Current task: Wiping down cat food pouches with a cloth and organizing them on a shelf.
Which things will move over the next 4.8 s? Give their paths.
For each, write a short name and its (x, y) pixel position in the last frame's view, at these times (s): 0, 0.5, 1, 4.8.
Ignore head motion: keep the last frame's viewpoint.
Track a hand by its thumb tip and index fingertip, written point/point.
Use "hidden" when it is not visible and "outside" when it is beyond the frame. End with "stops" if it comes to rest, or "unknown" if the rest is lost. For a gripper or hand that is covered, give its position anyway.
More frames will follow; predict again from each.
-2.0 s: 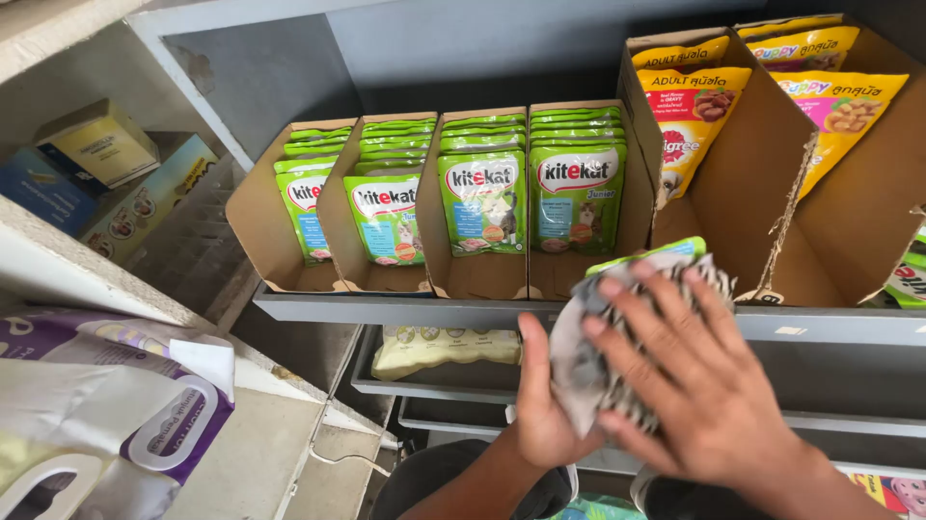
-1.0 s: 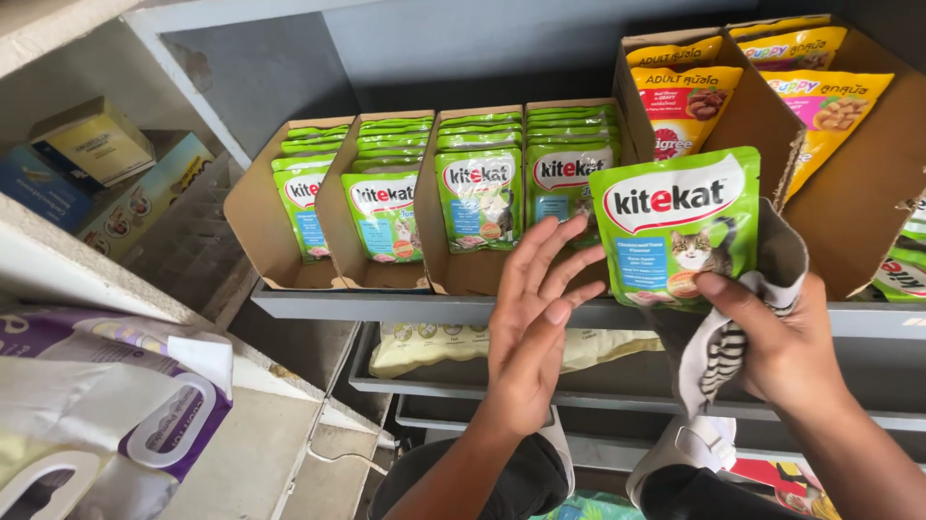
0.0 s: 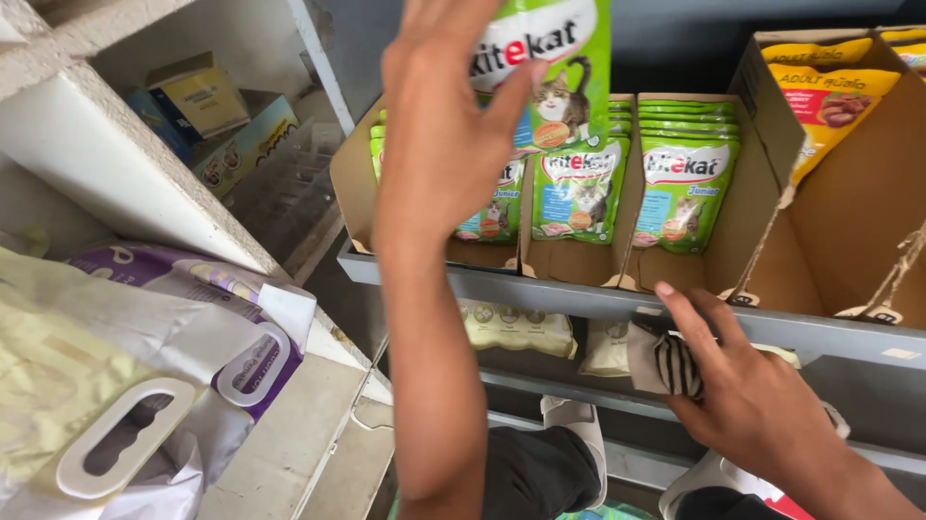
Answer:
striped black-and-white cloth: (671, 364) (653, 358) (659, 360) (822, 429)
green Kitekat cat food pouch: (543, 72) (625, 137) (592, 205) (583, 184)
left hand: (533, 76)/outside (597, 135)/(628, 80) (585, 171)/(605, 116) unknown
right hand: (677, 402)/(666, 288) (668, 394)/(653, 288) (676, 399)/(648, 296) (800, 449)/(785, 346)

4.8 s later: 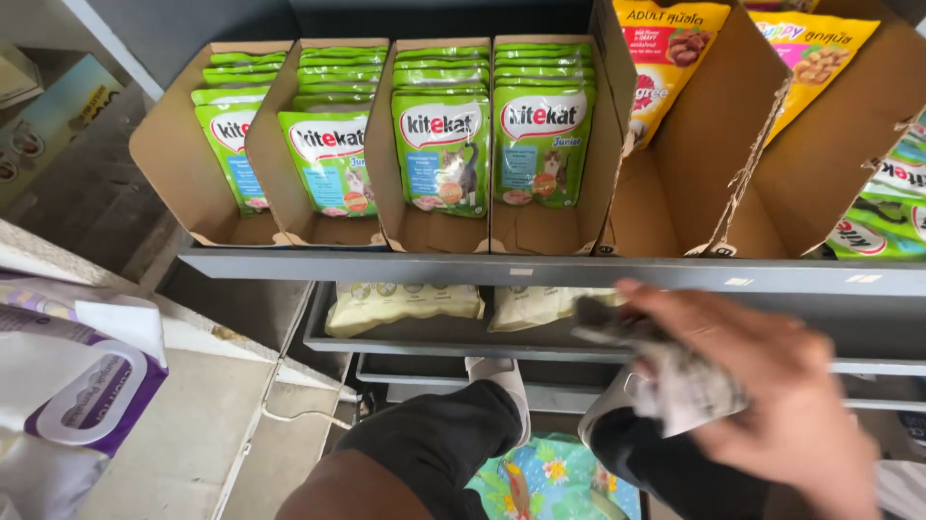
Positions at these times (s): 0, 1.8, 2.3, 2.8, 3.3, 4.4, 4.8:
striped black-and-white cloth: (673, 368) hidden hidden outside (766, 308) (680, 240) (707, 233)
green Kitekat Junior pouch: hidden (922, 111) outside outside (693, 177) (662, 222) (678, 209)

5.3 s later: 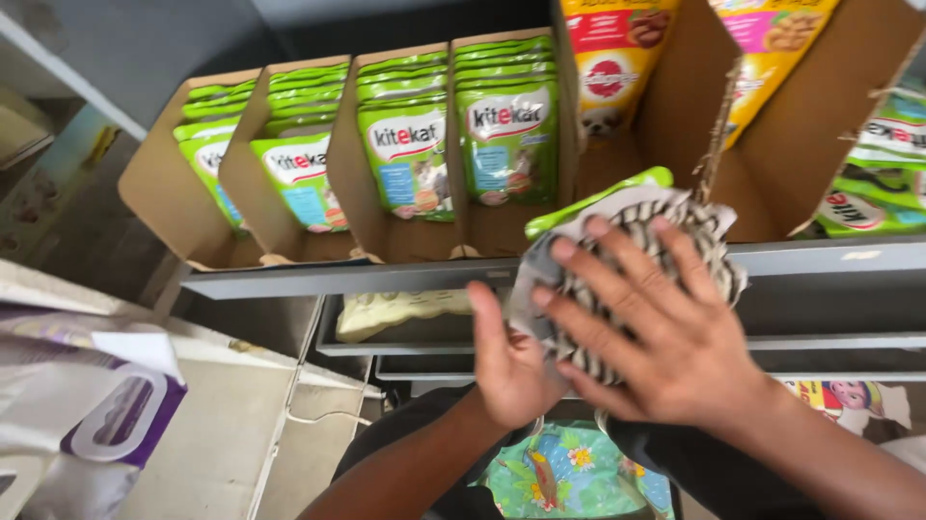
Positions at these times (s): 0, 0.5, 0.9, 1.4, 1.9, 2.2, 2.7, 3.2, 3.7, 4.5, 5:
striped black-and-white cloth: (622, 282) (614, 258) (604, 268) (629, 276) (629, 264) (607, 277) (622, 257) (619, 274) (628, 252) (608, 266) (609, 270)
green Kitekat Junior pouch: (605, 231) (564, 242) (580, 223) (603, 240) (580, 234) (566, 230) (560, 244) (595, 237) (571, 251) (562, 231) (560, 227)
left hand: (469, 291)/(574, 249) (464, 283)/(583, 245) (447, 281)/(566, 231) (467, 272)/(570, 250) (481, 280)/(584, 253) (449, 277)/(563, 233) (463, 275)/(574, 236) (474, 283)/(571, 246) (464, 283)/(581, 247) (436, 268)/(548, 223) (484, 267)/(581, 246)
right hand: (558, 350)/(550, 278) (555, 324)/(570, 231) (553, 321)/(556, 241) (546, 356)/(523, 292) (556, 338)/(551, 254) (549, 338)/(567, 292) (545, 322)/(548, 236) (543, 348)/(527, 282) (556, 322)/(551, 244) (546, 337)/(532, 258) (557, 352)/(579, 295)

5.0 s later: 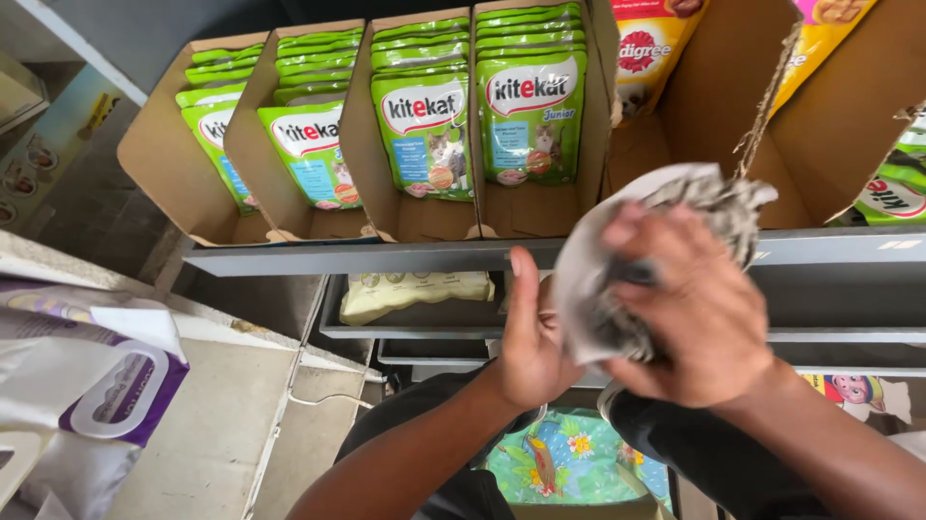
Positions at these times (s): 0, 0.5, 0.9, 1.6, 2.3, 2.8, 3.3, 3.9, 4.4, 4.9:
striped black-and-white cloth: (651, 260) (635, 244) (634, 266) (649, 249) (654, 235) (618, 274) (637, 240) (627, 256) (618, 274) (599, 255)
green Kitekat Junior pouch: (594, 213) (591, 208) (611, 215) (595, 234) (572, 229) (585, 221) (585, 242) (562, 228) (579, 222) (582, 215)
left hand: (510, 255)/(615, 234) (474, 242)/(585, 210) (492, 248)/(589, 232) (493, 253)/(602, 216) (464, 246)/(567, 195) (472, 254)/(559, 214) (488, 250)/(587, 207) (456, 245)/(552, 192) (468, 246)/(563, 200) (471, 238)/(570, 199)
right hand: (590, 346)/(617, 286) (578, 321)/(563, 258) (571, 340)/(550, 284) (583, 322)/(575, 247) (589, 310)/(581, 231) (575, 344)/(558, 261) (593, 311)/(579, 230) (590, 322)/(580, 239) (577, 334)/(566, 255) (577, 333)/(550, 254)

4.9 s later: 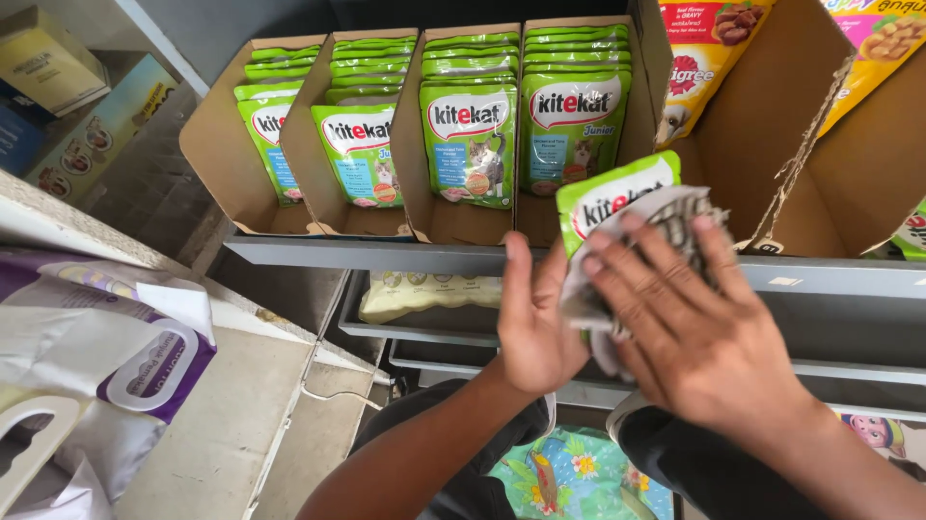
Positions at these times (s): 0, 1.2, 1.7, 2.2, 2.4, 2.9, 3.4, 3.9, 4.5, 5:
striped black-and-white cloth: (639, 267) (662, 276) (640, 289) (667, 290) (655, 281) (639, 299) (663, 264) (651, 292) (648, 291) (609, 303)
green Kitekat Junior pouch: (622, 228) (603, 236) (589, 228) (583, 231) (589, 230) (610, 229) (598, 212) (573, 204) stops
left hand: (511, 243)/(611, 212) (521, 248)/(595, 207) (511, 241)/(573, 206) (518, 236)/(571, 199) (520, 242)/(571, 202) (494, 243)/(599, 216) (481, 242)/(594, 204) (501, 235)/(563, 190) (517, 234)/(555, 194) (515, 234)/(557, 199)
right hand: (610, 342)/(591, 262) (616, 329)/(610, 256) (601, 354)/(578, 286) (615, 342)/(617, 267) (610, 341)/(609, 269) (594, 356)/(581, 284) (619, 336)/(600, 265) (592, 349)/(598, 278) (614, 346)/(617, 271) (588, 360)/(588, 289)

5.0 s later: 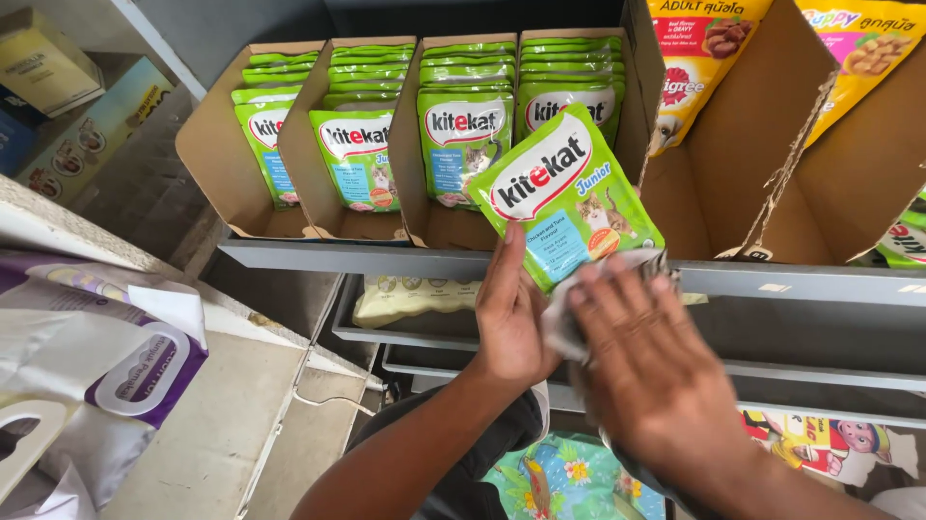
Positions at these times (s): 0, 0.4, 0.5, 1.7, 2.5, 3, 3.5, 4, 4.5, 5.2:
striped black-and-white cloth: (605, 303) (662, 338) (721, 328) (664, 277) (658, 284) (715, 328) (684, 314) (711, 281) (659, 280) (667, 277)
green Kitekat Junior pouch: (566, 202) (561, 211) (567, 211) (638, 225) (639, 228) (593, 228) (581, 226) (610, 253) (620, 225) (639, 232)
left hand: (513, 236)/(554, 201) (502, 241)/(547, 195) (495, 241)/(550, 192) (509, 259)/(618, 229) (538, 277)/(618, 242) (525, 239)/(562, 192) (524, 249)/(595, 186) (563, 249)/(600, 215) (507, 257)/(610, 205) (509, 261)/(622, 238)
right hand: (584, 359)/(585, 289) (672, 350)/(662, 287) (708, 341)/(705, 278) (597, 338)/(612, 250) (593, 350)/(601, 271) (658, 307)/(687, 309) (629, 335)/(607, 292) (665, 299)/(737, 267) (584, 340)/(610, 260) (590, 350)/(595, 261)

